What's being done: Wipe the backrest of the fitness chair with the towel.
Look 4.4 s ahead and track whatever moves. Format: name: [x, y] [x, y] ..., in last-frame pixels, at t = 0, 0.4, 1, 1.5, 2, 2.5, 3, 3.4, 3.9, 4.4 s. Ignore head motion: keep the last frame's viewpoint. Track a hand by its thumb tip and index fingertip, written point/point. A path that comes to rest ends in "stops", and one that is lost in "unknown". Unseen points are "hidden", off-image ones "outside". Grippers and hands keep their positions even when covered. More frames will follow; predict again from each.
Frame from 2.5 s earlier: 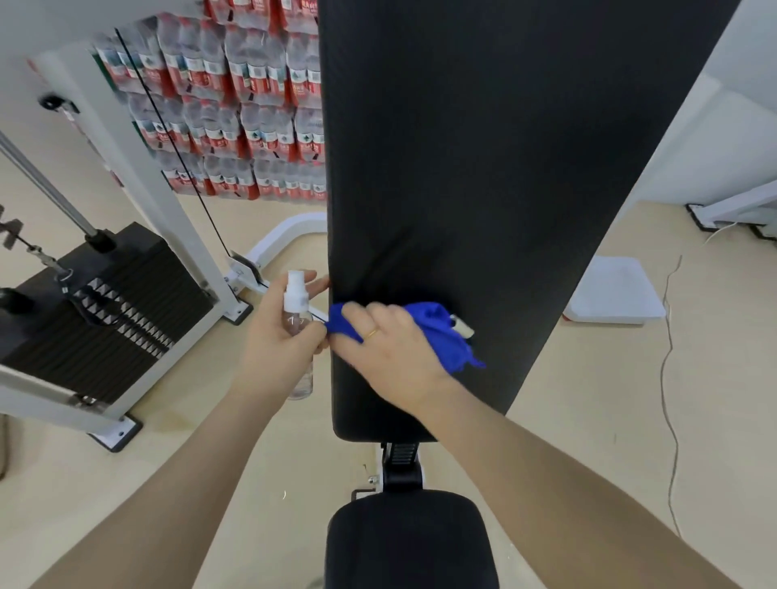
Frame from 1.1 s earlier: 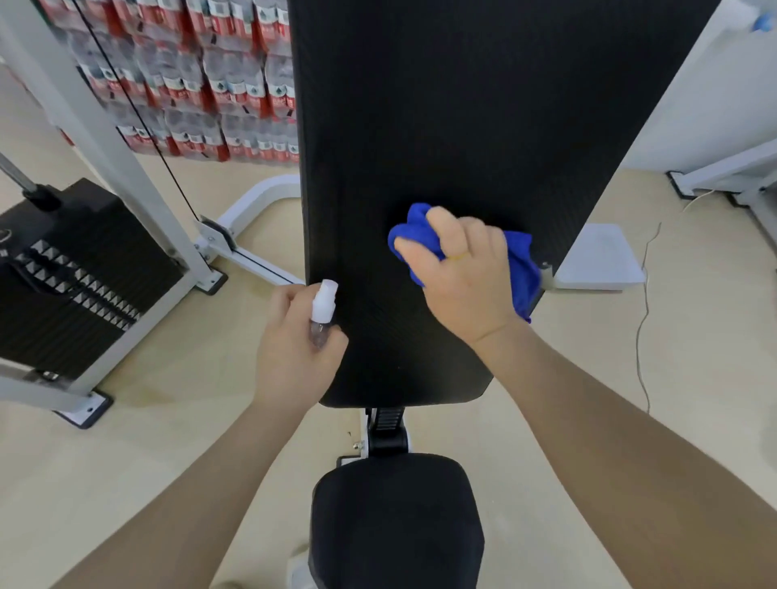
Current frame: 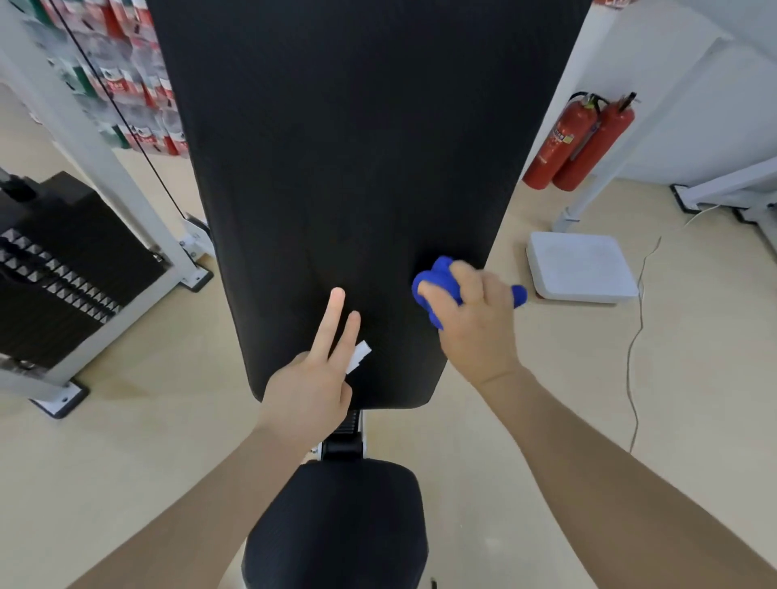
blue towel: [452, 287] [466, 236] [383, 315] [294, 239] [356, 276] [407, 274] [410, 276] [403, 276] [392, 316] [479, 322]
small clear spray bottle with white nozzle: [352, 364] [343, 370] [221, 337] [158, 323] [178, 333] [231, 342] [232, 335] [261, 360] [246, 399] [336, 394]
left hand: [327, 390]/[348, 326] [332, 383]/[357, 325] [239, 341]/[213, 276] [178, 328]/[170, 280] [198, 336]/[193, 284] [242, 341]/[249, 297] [237, 331]/[252, 296] [269, 367]/[270, 322] [251, 405]/[254, 367] [289, 429]/[341, 380]
right hand: [452, 301]/[427, 277] [461, 253]/[453, 218] [330, 312]/[299, 299] [225, 230]/[199, 226] [303, 279]/[278, 283] [360, 279]/[329, 272] [368, 282]/[340, 278] [360, 274]/[327, 274] [354, 337]/[338, 343] [470, 331]/[442, 317]

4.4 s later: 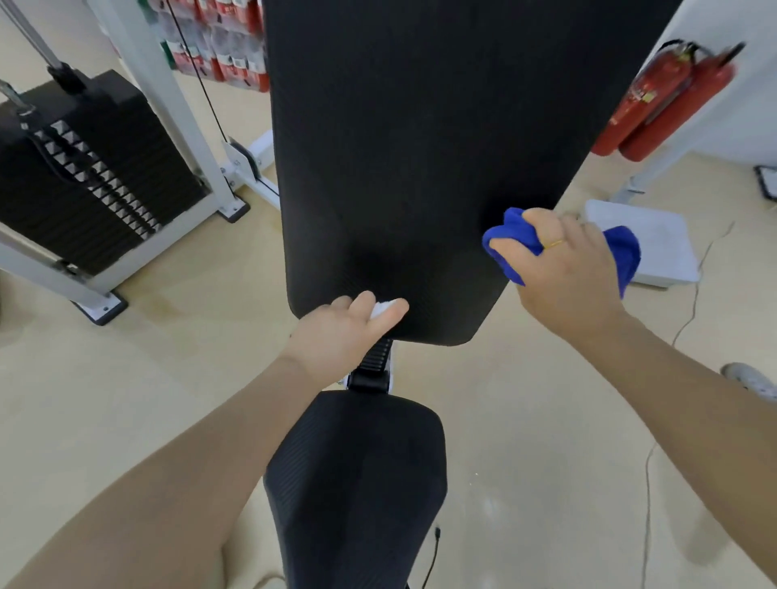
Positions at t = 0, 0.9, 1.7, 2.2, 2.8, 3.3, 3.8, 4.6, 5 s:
blue towel: [552, 247] [424, 299] [371, 219] [364, 221] [371, 271] [402, 285] [472, 284] [477, 314] [468, 310]
small clear spray bottle with white nozzle: [378, 312] [272, 277] [248, 298] [250, 301] [251, 329] [297, 336] [346, 340] [367, 350] [374, 330]
left hand: [325, 342]/[386, 297] [282, 275]/[282, 245] [262, 277]/[278, 244] [256, 289]/[246, 221] [256, 313]/[257, 267] [307, 348]/[313, 309] [347, 352]/[361, 305] [367, 362]/[385, 326] [375, 344]/[392, 307]
right hand: [538, 258]/[510, 236] [396, 322]/[378, 325] [320, 215]/[301, 216] [306, 213]/[283, 208] [323, 279]/[308, 276] [358, 287]/[334, 283] [436, 286]/[407, 276] [467, 327]/[436, 322] [449, 329]/[422, 319]

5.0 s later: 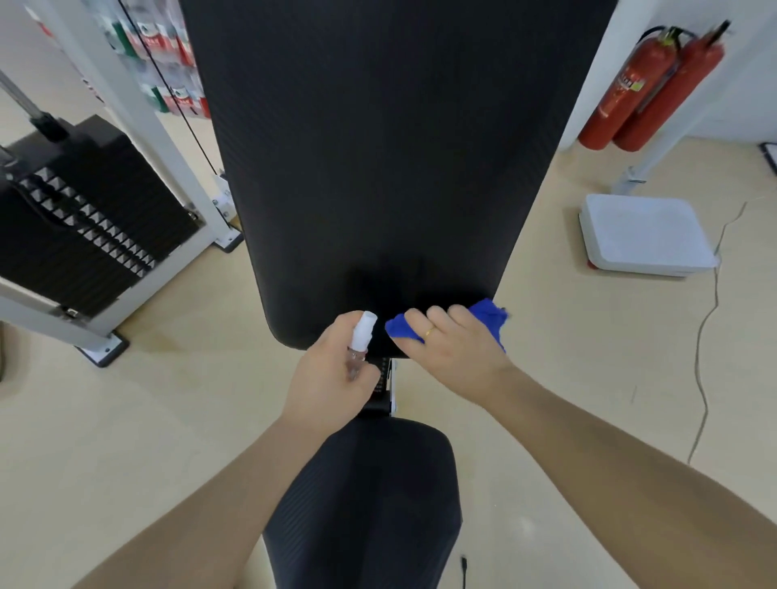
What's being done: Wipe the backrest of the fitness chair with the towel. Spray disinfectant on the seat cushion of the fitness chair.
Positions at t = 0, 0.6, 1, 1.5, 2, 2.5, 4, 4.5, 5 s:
blue towel: [461, 319] [398, 332] [491, 381] [540, 206] [543, 168] outside hidden [522, 105] [445, 447]
small clear spray bottle with white nozzle: [357, 350] [270, 362] [397, 292] [457, 151] outside hidden hidden outside hidden
left hand: [360, 365]/[374, 323] [282, 378]/[287, 340] [391, 310]/[412, 265] [453, 164]/[479, 96] outside unknown
right hand: [443, 342]/[413, 333] [360, 364]/[331, 352] [512, 329]/[496, 316] [567, 120]/[553, 102] [591, 89]/[570, 88] unknown

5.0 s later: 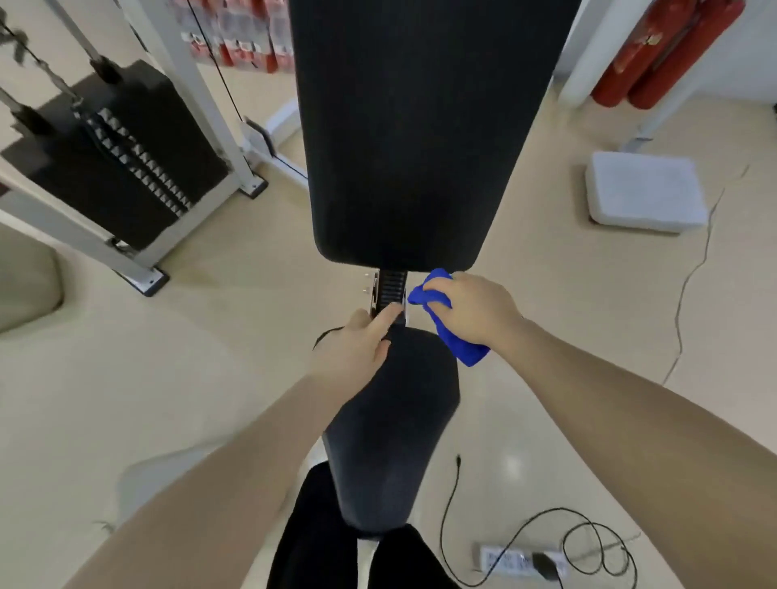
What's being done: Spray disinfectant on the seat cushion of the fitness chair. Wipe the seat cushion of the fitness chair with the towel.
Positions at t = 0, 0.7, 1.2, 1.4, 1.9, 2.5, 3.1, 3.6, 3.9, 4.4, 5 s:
blue towel: [452, 322] [454, 408] [407, 376] [401, 376] [373, 359] [418, 358] [442, 360] [402, 346] [345, 383] [355, 388] [370, 372]
small clear spray bottle with white nozzle: hidden hidden [313, 376] [310, 378] [309, 377] [309, 378] [311, 378] [296, 394] [278, 404] [282, 410] [292, 425]
left hand: [387, 333]/[396, 297] [348, 426]/[351, 412] [328, 375]/[316, 353] [324, 376]/[317, 357] [324, 375]/[317, 352] [324, 375]/[317, 352] [323, 373]/[313, 354] [313, 374]/[301, 367] [286, 382]/[283, 375] [293, 390]/[291, 385] [300, 404]/[303, 395]
right hand: [431, 294]/[429, 284] [443, 381]/[441, 365] [385, 373]/[360, 353] [375, 369]/[357, 350] [348, 353]/[330, 333] [404, 339]/[403, 324] [432, 342]/[435, 340] [382, 329]/[376, 316] [309, 382]/[296, 371] [322, 400]/[305, 397] [337, 367]/[323, 352]

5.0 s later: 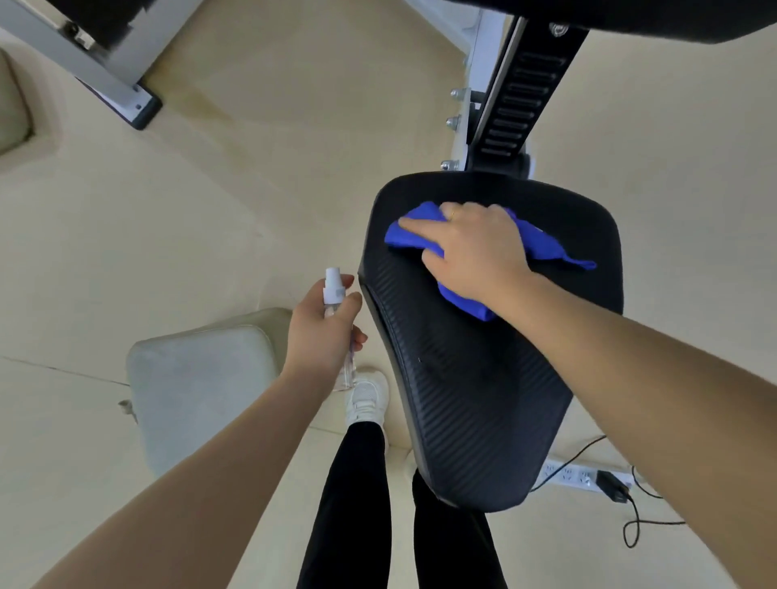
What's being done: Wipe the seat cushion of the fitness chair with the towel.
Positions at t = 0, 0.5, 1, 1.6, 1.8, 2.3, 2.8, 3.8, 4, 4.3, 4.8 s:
blue towel: [474, 253] [501, 307] [502, 263] [576, 217] [569, 271] [601, 311] [522, 332] [497, 372] [500, 452] [539, 380] [613, 402]
small clear spray bottle with white nozzle: [339, 325] [361, 309] [358, 280] [399, 280] [404, 279] [406, 277] [402, 273] [361, 358] [381, 398] [407, 414] [377, 372]
left hand: [352, 294]/[355, 281] [390, 288]/[387, 281] [386, 271]/[373, 249] [399, 275]/[399, 248] [388, 289]/[393, 281] [381, 303]/[394, 268] [384, 293]/[391, 261] [382, 355]/[378, 298] [397, 409]/[410, 345] [425, 429]/[436, 381] [463, 392]/[471, 352]
right hand: [416, 240]/[391, 212] [435, 296]/[408, 264] [437, 246]/[418, 208] [538, 184]/[525, 166] [535, 238]/[517, 204] [569, 276]/[548, 245] [457, 316]/[438, 273] [434, 359]/[411, 329] [456, 497]/[420, 467] [513, 329]/[503, 291] [596, 351]/[577, 315]

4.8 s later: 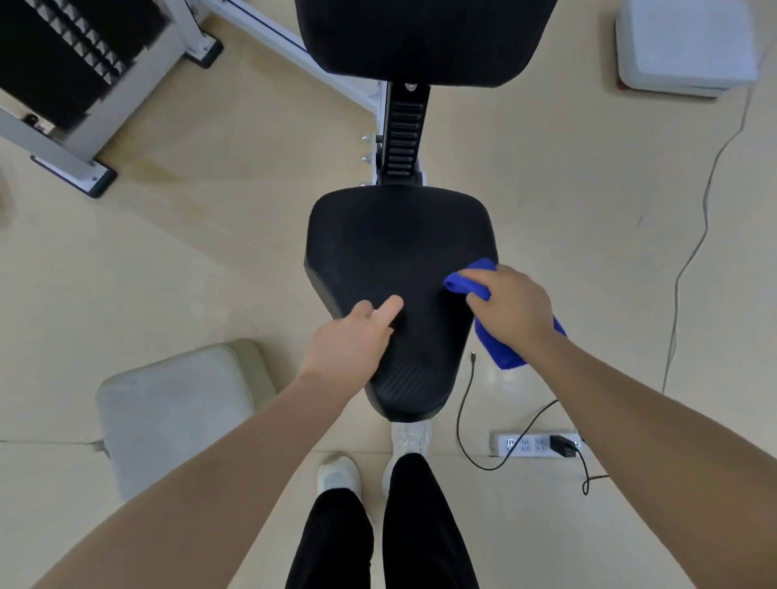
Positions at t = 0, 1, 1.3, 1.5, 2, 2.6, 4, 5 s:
blue towel: [495, 318] [372, 264] [385, 212] [454, 210] [392, 254] [438, 342] [479, 243] [463, 228]
small clear spray bottle with white nozzle: [324, 320] [282, 285] [316, 253] [331, 252] [315, 258] [327, 311] [361, 268] [345, 263]
left hand: [387, 321]/[390, 296] [288, 258]/[284, 244] [327, 247]/[327, 225] [337, 249]/[340, 231] [325, 253]/[321, 228] [340, 303]/[335, 287] [371, 259]/[368, 245] [359, 254]/[359, 247]
right hand: [475, 283]/[462, 264] [329, 256]/[307, 242] [352, 196]/[338, 189] [437, 194]/[438, 201] [344, 244]/[326, 229] [396, 344]/[372, 324] [463, 223]/[451, 205] [455, 207]/[454, 198]

